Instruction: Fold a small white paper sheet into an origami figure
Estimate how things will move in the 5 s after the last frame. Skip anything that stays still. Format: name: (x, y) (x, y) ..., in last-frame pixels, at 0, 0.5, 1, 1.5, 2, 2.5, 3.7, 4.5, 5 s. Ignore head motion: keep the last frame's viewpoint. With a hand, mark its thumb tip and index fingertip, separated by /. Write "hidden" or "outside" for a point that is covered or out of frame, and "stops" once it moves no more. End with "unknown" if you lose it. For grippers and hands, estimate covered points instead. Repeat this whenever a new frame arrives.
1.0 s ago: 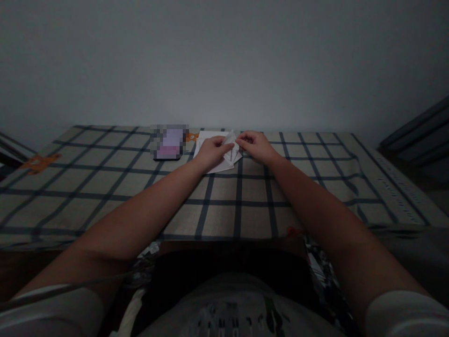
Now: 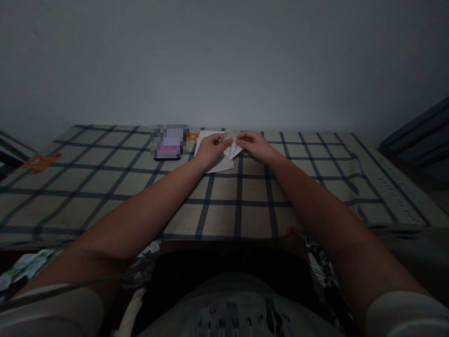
right hand: (234, 142)/(236, 142) (234, 144)/(236, 143) (236, 142)/(239, 141) (235, 145)/(237, 140) (235, 144)/(237, 139) (235, 147)/(235, 139) (233, 149)/(233, 136) (233, 150)/(232, 129) (232, 153)/(230, 130)

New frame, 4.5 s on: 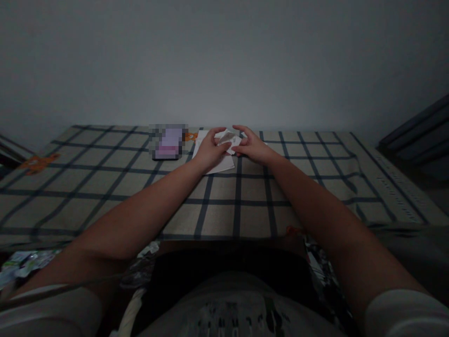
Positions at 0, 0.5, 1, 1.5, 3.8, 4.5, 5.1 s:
left hand: (233, 145)/(227, 131) (231, 145)/(224, 129) (229, 145)/(223, 129) (233, 142)/(231, 139) (233, 141)/(229, 143) (234, 138)/(231, 142) (234, 138)/(234, 139)
right hand: (232, 150)/(231, 129) (231, 153)/(229, 130) (230, 146)/(228, 134) (233, 139)/(236, 144) (235, 144)/(237, 140) (233, 140)/(237, 140) (236, 137)/(242, 138)

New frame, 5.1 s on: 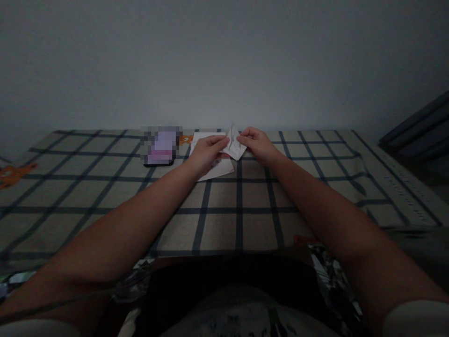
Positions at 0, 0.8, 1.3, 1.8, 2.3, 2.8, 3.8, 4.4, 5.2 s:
folded white origami paper: (234, 144) (232, 147) (232, 149) (232, 151) (233, 152) (232, 152) (232, 153) (232, 154) (228, 157)
left hand: (233, 139)/(233, 141) (233, 141)/(229, 144) (232, 142)/(228, 145) (233, 144)/(228, 148) (231, 145)/(231, 148) (231, 143)/(227, 149) (233, 144)/(228, 150) (233, 146)/(231, 149) (230, 141)/(230, 143)
right hand: (234, 139)/(241, 139) (232, 143)/(239, 142) (232, 143)/(238, 144) stops

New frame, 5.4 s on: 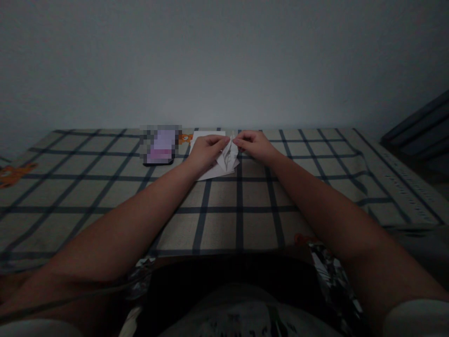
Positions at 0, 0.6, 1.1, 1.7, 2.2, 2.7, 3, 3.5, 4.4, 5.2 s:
folded white origami paper: (229, 155) (228, 156) (228, 157) (228, 157) (228, 158) (228, 159) (228, 160) (228, 160) (227, 157) (230, 144)
left hand: (231, 140)/(231, 142) (229, 139)/(229, 142) (233, 140)/(231, 143) (231, 140)/(229, 142) (231, 139)/(229, 141) (229, 138)/(228, 142) (228, 138)/(227, 143) (228, 140)/(227, 143) (228, 137)/(227, 142) (227, 132)/(225, 134)
right hand: (232, 141)/(236, 146) (230, 143)/(236, 148) (230, 144)/(236, 148) (229, 145)/(235, 149) (229, 145)/(235, 150) (229, 146)/(236, 151) (229, 146)/(235, 151) (228, 147)/(236, 152) (230, 142)/(234, 148) (230, 138)/(234, 137)

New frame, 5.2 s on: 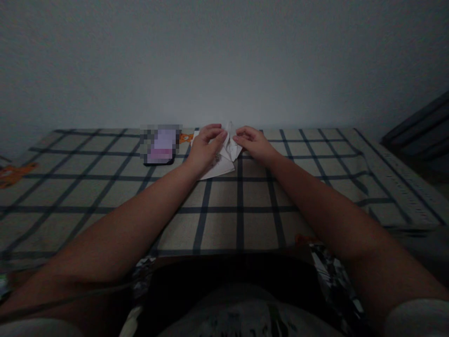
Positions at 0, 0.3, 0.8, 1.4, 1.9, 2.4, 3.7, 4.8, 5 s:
left hand: (227, 132)/(225, 134) (230, 136)/(229, 132) (233, 137)/(230, 139) (233, 140)/(228, 143) (234, 143)/(232, 131) (235, 146)/(231, 127) (238, 150)/(232, 128) (236, 148)/(229, 126) (233, 150)/(229, 126)
right hand: (230, 138)/(234, 137) (233, 133)/(240, 134) (232, 137)/(239, 137) (230, 140)/(234, 141) (233, 139)/(235, 138) (232, 140)/(239, 139) stops

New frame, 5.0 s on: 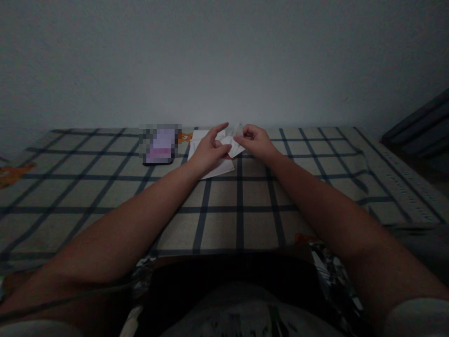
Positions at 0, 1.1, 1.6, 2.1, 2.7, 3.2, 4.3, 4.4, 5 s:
left hand: (232, 149)/(229, 125) (234, 142)/(228, 142) (231, 138)/(225, 139) (230, 139)/(226, 139) (229, 141)/(227, 137) (228, 142)/(227, 139) (227, 140)/(225, 136) (227, 140)/(225, 135) (224, 140)/(228, 139)

